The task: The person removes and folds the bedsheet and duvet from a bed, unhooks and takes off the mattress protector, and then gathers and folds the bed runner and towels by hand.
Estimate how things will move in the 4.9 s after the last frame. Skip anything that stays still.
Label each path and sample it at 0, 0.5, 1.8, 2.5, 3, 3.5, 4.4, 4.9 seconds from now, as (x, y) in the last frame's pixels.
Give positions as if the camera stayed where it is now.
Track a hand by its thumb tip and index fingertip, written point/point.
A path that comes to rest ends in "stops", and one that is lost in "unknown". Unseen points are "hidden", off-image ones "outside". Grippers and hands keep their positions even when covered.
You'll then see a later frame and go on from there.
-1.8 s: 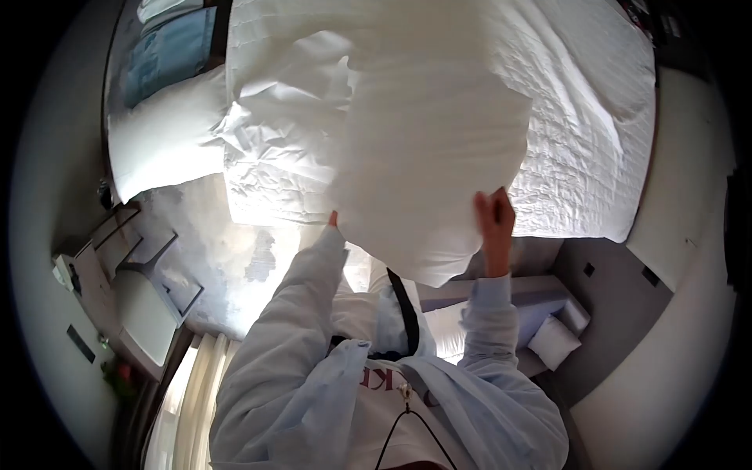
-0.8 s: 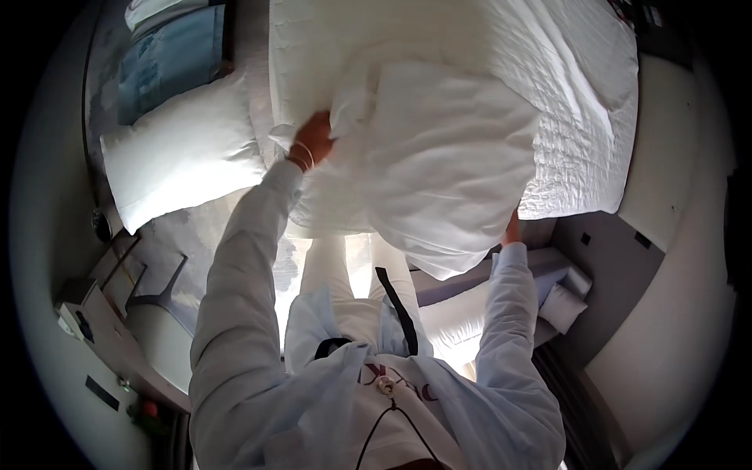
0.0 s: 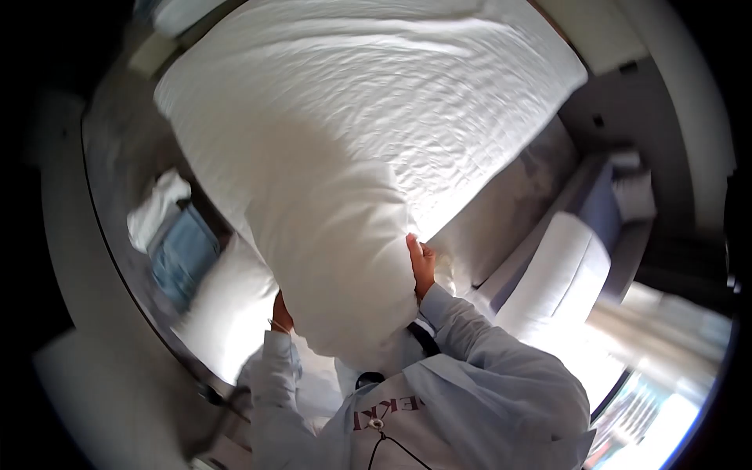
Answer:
folded white bedsheet: (338, 258) (544, 260) (618, 214) (593, 225) (586, 182) stops
left hand: (296, 287)/(305, 279) (512, 268)/(513, 260) (648, 188)/(647, 191) (642, 207)/(635, 208) (651, 228)/(653, 223) (636, 267)/(637, 264) (518, 387)/(528, 384) outside
right hand: (412, 234)/(402, 240) (593, 287)/(584, 293) (653, 256)/(650, 251) (622, 226)/(625, 231) (655, 247)/(655, 249) (621, 206)/(619, 201) (476, 328)/(471, 326) (277, 432)/(273, 429)

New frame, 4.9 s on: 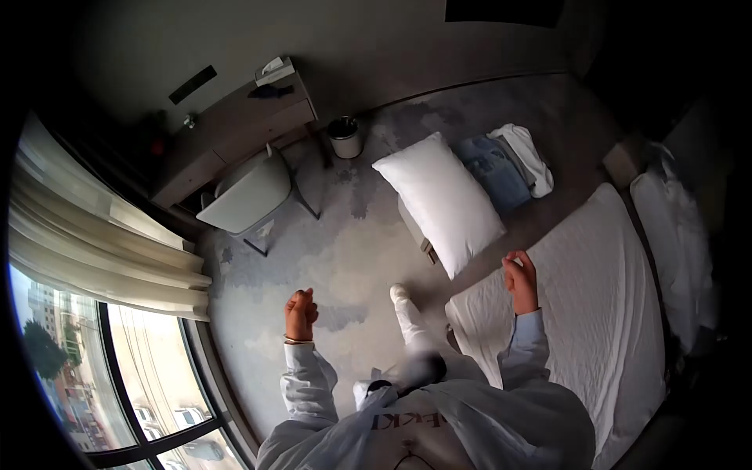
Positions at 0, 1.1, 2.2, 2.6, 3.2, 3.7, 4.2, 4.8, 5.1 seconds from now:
left hand: (308, 291)/(299, 308) (315, 35)/(308, 39) (472, 13)/(466, 12) (531, 31)/(526, 29) (598, 68)/(595, 65) (639, 109)/(637, 105) (672, 166)/(671, 161) (702, 253)/(703, 248) (705, 279)/(705, 275)
right hand: (505, 259)/(509, 257) (379, 52)/(378, 55) (498, 34)/(497, 32) (554, 63)/(553, 61) (605, 101)/(605, 99) (641, 149)/(640, 147) (676, 194)/(676, 191) (688, 276)/(690, 276) (699, 317)/(700, 316)

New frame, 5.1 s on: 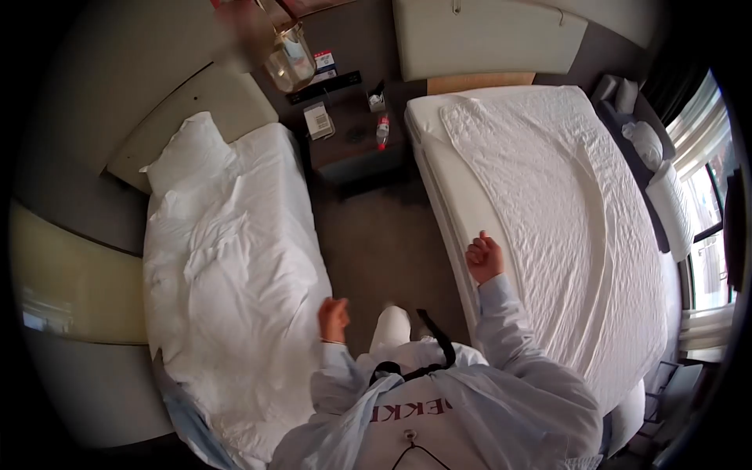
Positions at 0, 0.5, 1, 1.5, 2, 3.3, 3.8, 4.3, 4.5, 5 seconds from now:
white quilted mattress protector: (564, 223) (564, 223) (564, 223) (564, 223) (493, 107) (503, 109) (510, 119) (505, 120) (504, 118) (500, 127)
left hand: (344, 299)/(334, 309) (377, 131)/(370, 131) (401, 116)/(401, 120) (429, 94)/(429, 88) (434, 95)/(434, 92) (443, 86)/(441, 86) (453, 97)/(446, 99) (441, 96)/(433, 97) (434, 98)/(427, 100) (424, 110)/(422, 114)
right hand: (485, 235)/(487, 235) (500, 164)/(501, 162) (432, 124)/(431, 124) (439, 133)/(432, 139) (437, 136)/(429, 139) (461, 140)/(451, 145) (464, 147)/(457, 149) (453, 137)/(444, 142) (446, 126)/(439, 132) (432, 140)/(428, 141)

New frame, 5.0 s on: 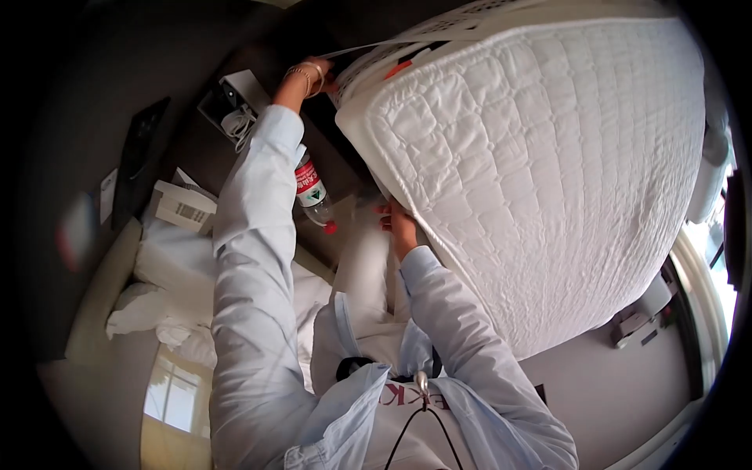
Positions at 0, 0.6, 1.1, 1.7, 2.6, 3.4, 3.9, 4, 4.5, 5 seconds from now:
white quilted mattress protector: (558, 182) (552, 175) (567, 170) (572, 169) (578, 164) (576, 165) (572, 169) (573, 167) (565, 171) (559, 173)
left hand: (336, 63)/(334, 69) (334, 83)/(334, 83) (345, 71)/(346, 75) (362, 60)/(359, 59) (381, 44)/(381, 40) (363, 50)/(363, 49) (367, 59)/(363, 57) (366, 60)/(363, 59) (378, 46)/(377, 45) (384, 43)/(391, 49)
right hand: (390, 197)/(385, 209) (370, 161)/(367, 160) (377, 173)/(376, 178) (381, 185)/(385, 179) (387, 191)/(389, 178) (378, 159)/(382, 151) (379, 156)/(383, 149) (379, 156)/(383, 150) (384, 153)/(387, 148) (384, 166)/(388, 157)

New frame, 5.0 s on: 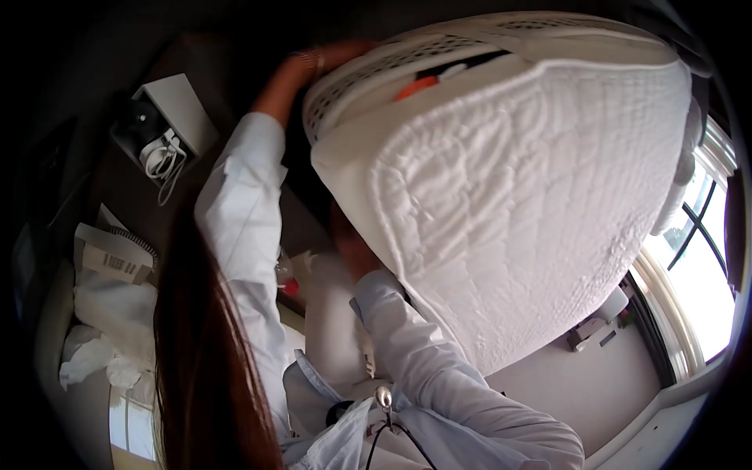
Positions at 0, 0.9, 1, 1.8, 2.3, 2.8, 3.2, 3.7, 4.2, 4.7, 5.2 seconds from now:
white quilted mattress protector: (546, 211) (599, 263) (597, 289) (537, 271) (527, 282) (501, 280) (541, 282) stops
left hand: (381, 46)/(383, 55) (386, 179)/(362, 156) (382, 248)/(386, 223) (292, 120)/(251, 95) (365, 152)/(322, 117) (269, 90)/(235, 78) (413, 250)/(442, 237) (468, 365)/(471, 361) (477, 423)/(477, 422) (496, 408)/(499, 407) (483, 414)/(486, 414)
right hand: (355, 205)/(359, 194) (474, 392)/(471, 383) (467, 394)/(468, 383) (438, 343)/(434, 340) (454, 342)/(448, 338) (425, 345)/(414, 345) (418, 360)/(413, 353) (427, 384)/(428, 379) (430, 444)/(432, 443) (453, 440)/(453, 438) (444, 437)/(444, 436)

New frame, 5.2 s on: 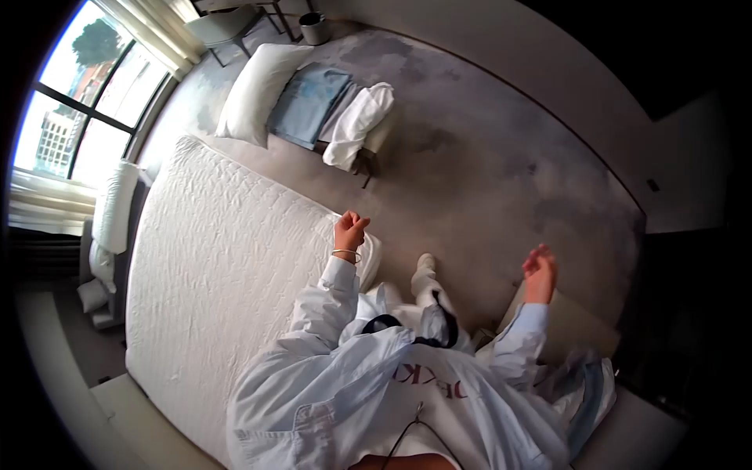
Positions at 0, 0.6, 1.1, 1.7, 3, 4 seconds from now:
small crumpled white cloth: (358, 125) (358, 125) (358, 125) (358, 125) (328, 10) outside
left hand: (369, 217)/(355, 223) (321, 108)/(320, 113) (320, 74)/(321, 77) (404, 93)/(404, 95) (292, 16)/(289, 19) outside
right hand: (539, 252)/(540, 244) (459, 60)/(454, 55) (412, 14)/(408, 13) (390, 61)/(379, 62) outside outside

